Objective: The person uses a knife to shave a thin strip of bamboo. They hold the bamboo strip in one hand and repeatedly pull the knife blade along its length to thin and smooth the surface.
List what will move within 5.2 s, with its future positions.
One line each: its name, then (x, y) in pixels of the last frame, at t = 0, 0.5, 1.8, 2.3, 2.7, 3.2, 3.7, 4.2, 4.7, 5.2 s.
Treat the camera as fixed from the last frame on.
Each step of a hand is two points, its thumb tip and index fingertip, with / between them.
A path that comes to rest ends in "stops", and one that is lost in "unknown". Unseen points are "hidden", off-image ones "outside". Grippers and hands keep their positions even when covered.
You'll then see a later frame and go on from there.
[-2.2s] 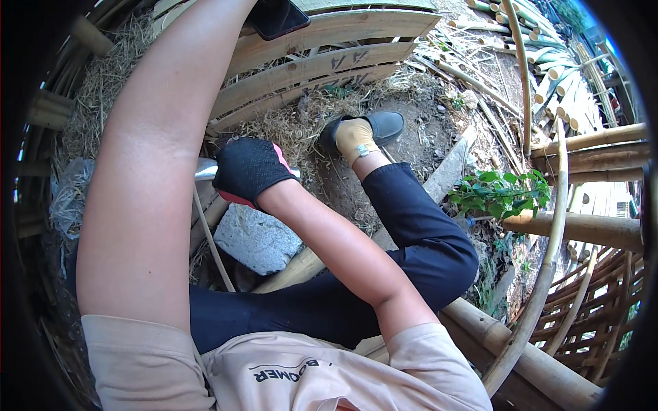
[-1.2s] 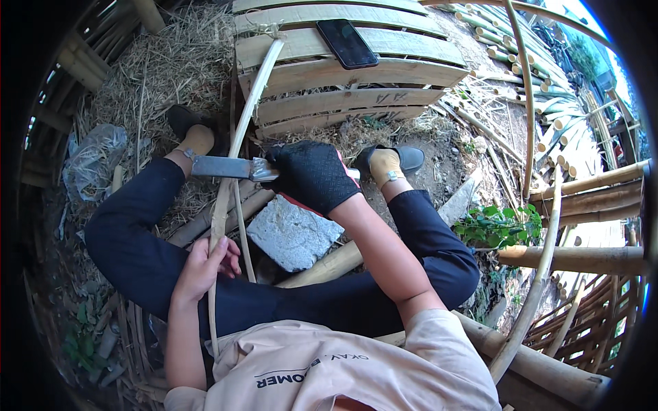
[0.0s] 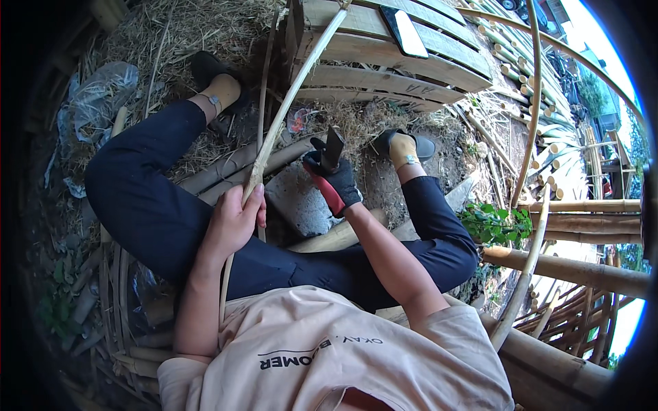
steel knife with broad blade: (332, 152) (321, 150) (294, 164) (290, 158) (322, 120) (301, 151) (290, 157) (304, 151) (288, 160) (293, 152)
long thin pale bamboo strip: (262, 161) (261, 163) (271, 163) (270, 171) (270, 162) (273, 167) stops
left hand: (261, 184)/(259, 208) (263, 185)/(262, 204) (271, 181)/(261, 179) (269, 185)/(260, 173) (269, 186)/(259, 174) (275, 184)/(265, 185) stops
right hand: (308, 160)/(312, 154) (303, 164)/(311, 168) (292, 185)/(308, 176) (315, 166)/(317, 153) (338, 142)/(342, 134) (311, 173)/(318, 162) (311, 166)/(313, 155) (324, 159)/(325, 150) (307, 172)/(309, 159) (317, 164)/(320, 154)

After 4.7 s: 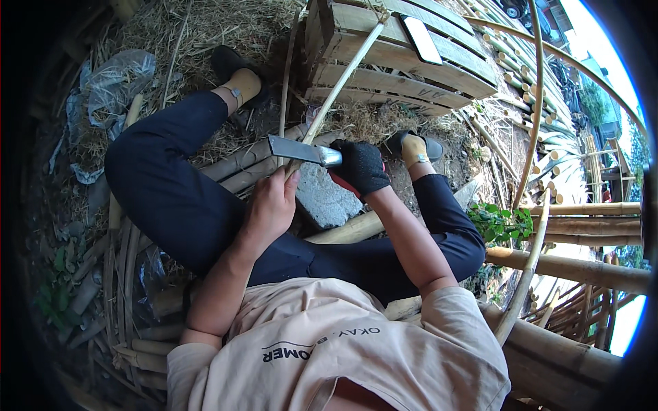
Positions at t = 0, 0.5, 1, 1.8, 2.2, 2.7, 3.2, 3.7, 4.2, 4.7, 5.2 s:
steel knife with broad blade: (311, 153) (315, 146) (310, 144) (310, 144) (319, 126) (316, 141) (323, 133) (317, 137) (366, 95) (332, 121) (341, 116)
left hand: (298, 174)/(292, 175) (298, 175)/(290, 178) (292, 179)/(283, 177) (285, 184)/(278, 197) (287, 187)/(278, 197) (289, 188)/(282, 196) (287, 188)/(279, 193) (288, 192)/(280, 200) (290, 202)/(280, 208) (294, 199)/(284, 207) (295, 200)/(286, 209)
right hand: (328, 165)/(330, 153) (338, 158)/(340, 149) (336, 154)/(334, 146) (326, 162)/(334, 152) (350, 131)/(352, 125) (337, 156)/(340, 148) (348, 137)/(348, 129) (348, 150)/(350, 141) (377, 123)/(379, 114) (352, 138)/(355, 129) (366, 133)/(369, 125)

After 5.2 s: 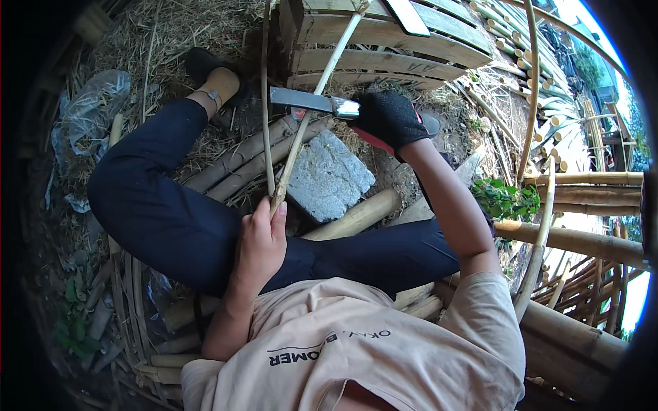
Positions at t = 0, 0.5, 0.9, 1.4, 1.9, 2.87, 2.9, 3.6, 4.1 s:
steel knife with broad blade: (323, 104) (310, 102) (344, 56) (308, 115) (310, 115) (326, 93) (325, 92) (315, 83) (338, 67)
long thin pale bamboo strip: (289, 164) (271, 161) (280, 166) stops
left hand: (284, 204)/(277, 213) (273, 194)/(266, 202) (277, 203)/(269, 209) (276, 198)/(270, 204) (277, 201)/(269, 205) (276, 199)/(269, 202) (276, 199)/(269, 202) (273, 203)/(268, 208) (274, 204)/(269, 209)
right hand: (353, 118)/(356, 110) (334, 122)/(341, 113) (363, 80)/(365, 76) (331, 137)/(343, 121) (346, 118)/(349, 111) (353, 97)/(351, 86) (351, 95)/(349, 85) (339, 97)/(345, 88) (361, 83)/(362, 79)

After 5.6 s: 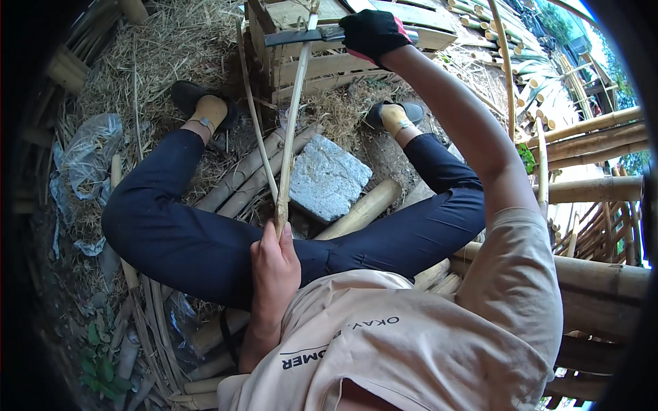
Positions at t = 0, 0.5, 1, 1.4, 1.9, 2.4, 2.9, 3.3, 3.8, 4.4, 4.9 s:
steel knife with broad blade: (314, 35) (329, 16) (321, 21) (295, 87) (329, 98) (545, 112) (325, 150) (331, 151) (341, 150) (344, 142) (338, 129)
long thin pale bamboo strip: (285, 180) (289, 182) (277, 187) (273, 187) (272, 181) (317, 143) (270, 234) (287, 252) (282, 258) (284, 261) (271, 249)
left hand: (287, 228)/(283, 229) (292, 229)/(290, 229) (286, 230)/(284, 235) (280, 230)/(283, 238) (278, 230)/(281, 239) (288, 192)/(280, 205) (259, 274)/(259, 280) (281, 299)/(278, 302) (279, 304)/(269, 306) (282, 305)/(275, 306) (268, 288)/(262, 294)
right hand: (344, 44)/(340, 41) (362, 33)/(363, 26) (363, 39)/(362, 33) (340, 68)/(340, 51) (386, 87)/(384, 57) (467, 81)/(475, 78) (350, 171)/(356, 160) (345, 170)/(353, 163) (352, 163)/(359, 156) (359, 161)/(362, 157) (360, 152)/(361, 143)

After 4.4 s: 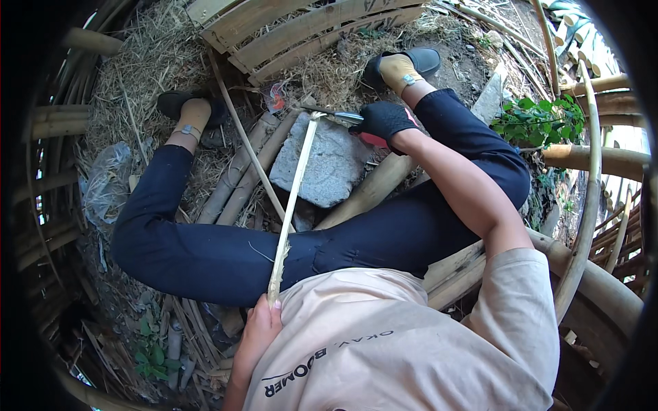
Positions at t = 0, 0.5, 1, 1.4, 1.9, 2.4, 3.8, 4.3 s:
steel knife with broad blade: (334, 113) (316, 103) (319, 99) (329, 109) (331, 126) (329, 121) (310, 110) (308, 126)
long thin pale bamboo strip: (280, 257) (259, 251) (265, 245) (268, 243) (271, 245) (269, 245) (276, 250) (283, 258)
left hand: (278, 302)/(274, 301) (257, 291)/(255, 294) (256, 281)/(252, 286) (258, 276)/(259, 290) (261, 276)/(263, 294) (261, 278)/(263, 295) (270, 280)/(275, 302) (275, 286)/(282, 308)
right hand: (355, 132)/(360, 125) (346, 125)/(350, 112) (356, 117)/(357, 109) (362, 126)/(361, 121) (361, 130)/(357, 126) (367, 124)/(365, 122) (352, 129)/(351, 125) (363, 127)/(364, 124)

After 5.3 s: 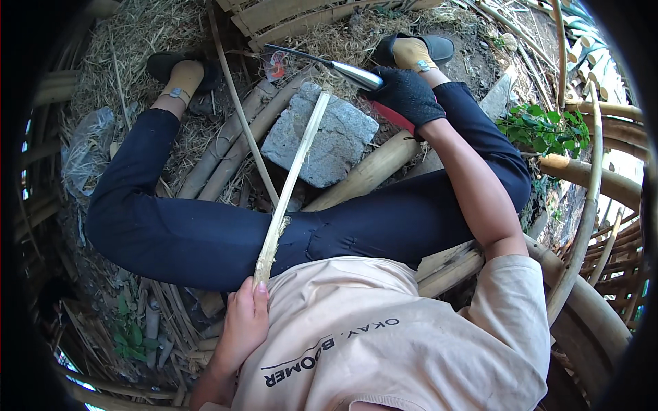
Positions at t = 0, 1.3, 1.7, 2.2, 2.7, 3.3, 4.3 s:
steel knife with broad blade: (329, 64) (327, 70) (341, 92) (343, 96) (342, 101) (346, 96) (382, 24)
long thin pale bamboo strip: (269, 247) (248, 233) (268, 236) (268, 240) (272, 245) (277, 247) (258, 231)
left hand: (262, 286)/(261, 294) (242, 279)/(240, 285) (259, 287)/(254, 287) (257, 281)/(258, 293) (265, 282)/(267, 292) (268, 281)/(267, 292) (253, 273)/(256, 291)
right hand: (364, 93)/(368, 84) (366, 96)/(374, 88) (385, 112)/(388, 107) (380, 117)/(382, 112) (388, 115)/(387, 111) (390, 106)/(391, 106) (386, 66)/(399, 61)

